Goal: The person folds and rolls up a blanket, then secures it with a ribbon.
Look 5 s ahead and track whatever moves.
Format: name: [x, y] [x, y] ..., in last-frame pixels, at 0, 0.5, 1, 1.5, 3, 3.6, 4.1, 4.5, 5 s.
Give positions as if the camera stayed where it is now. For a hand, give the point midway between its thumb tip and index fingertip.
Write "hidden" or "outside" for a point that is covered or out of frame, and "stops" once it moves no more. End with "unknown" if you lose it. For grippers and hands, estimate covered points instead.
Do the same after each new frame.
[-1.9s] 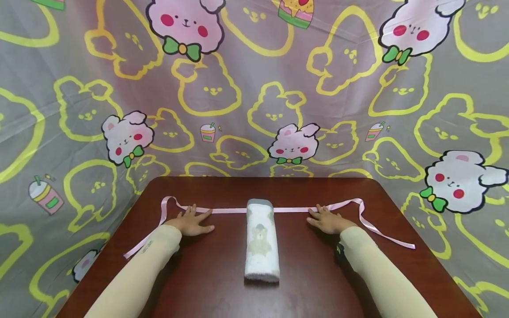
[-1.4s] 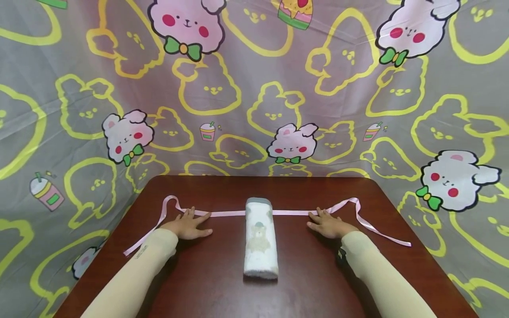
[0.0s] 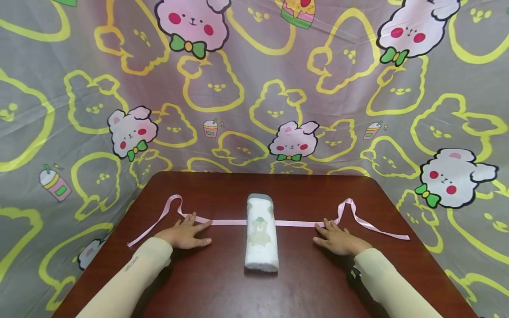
right hand: [314, 234] [315, 235] [325, 219] [339, 231] [361, 221] [379, 206] [379, 168] [375, 149] [376, 142]

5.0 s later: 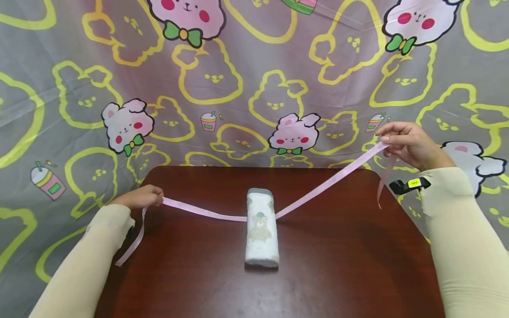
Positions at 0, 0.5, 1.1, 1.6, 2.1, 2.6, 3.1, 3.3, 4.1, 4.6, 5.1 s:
pink satin ribbon: [278, 215] [278, 213] [272, 205] [270, 212] [202, 212] [266, 213] stops
left hand: [157, 202] [148, 202] [143, 200] [135, 196] [132, 194] [134, 191] [139, 189] [140, 189] [130, 204] [137, 195] [139, 182]
right hand: [380, 137] [331, 108] [239, 118] [181, 149] [148, 198] [141, 232] [142, 247] [148, 247] [230, 200] [268, 203] [271, 215]

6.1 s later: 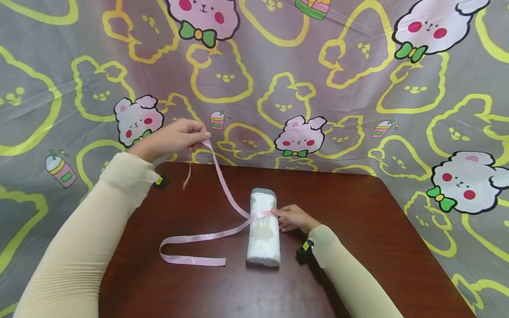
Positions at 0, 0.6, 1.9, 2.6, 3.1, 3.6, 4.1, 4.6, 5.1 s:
left hand: [204, 141] [262, 156] [297, 215] [248, 219] [249, 217] stops

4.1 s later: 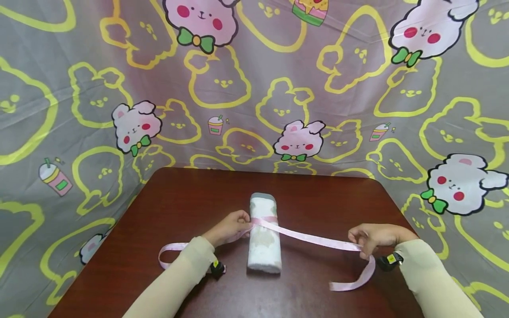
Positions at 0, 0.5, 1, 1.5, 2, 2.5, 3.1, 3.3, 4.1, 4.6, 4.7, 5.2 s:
right hand: [360, 253] [364, 246] [301, 228] [273, 230] [270, 234] [272, 234] [272, 228] [272, 231] [275, 234] [274, 225] [275, 219] [267, 213]

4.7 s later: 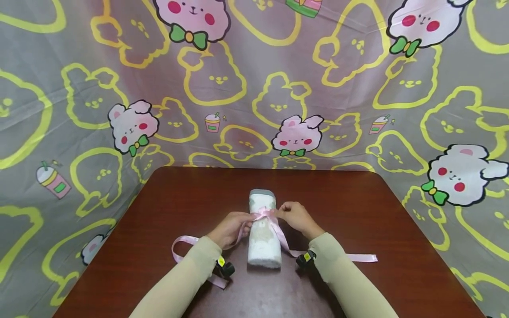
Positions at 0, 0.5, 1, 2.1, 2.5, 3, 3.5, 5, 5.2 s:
right hand: [274, 216] [266, 210] [265, 210] [266, 210] [269, 198] [266, 199] [269, 182] [309, 147] [319, 154]

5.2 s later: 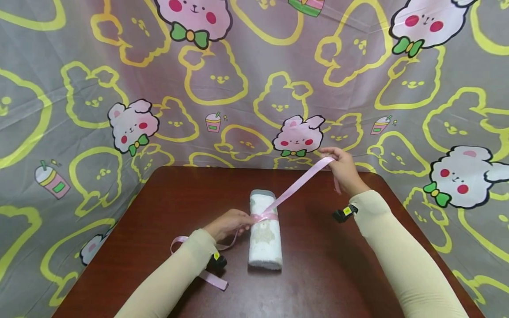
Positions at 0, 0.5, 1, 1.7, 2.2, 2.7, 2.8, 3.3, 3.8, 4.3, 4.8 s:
left hand: [253, 224] [234, 218] [206, 220] [250, 223] [248, 220] [242, 225] [241, 226] [235, 228] [238, 223] [247, 213] [253, 206]
right hand: [321, 155] [346, 188] [352, 223] [286, 211] [276, 209] [280, 211] [280, 214] [287, 219] [290, 206] [290, 202] [290, 202]

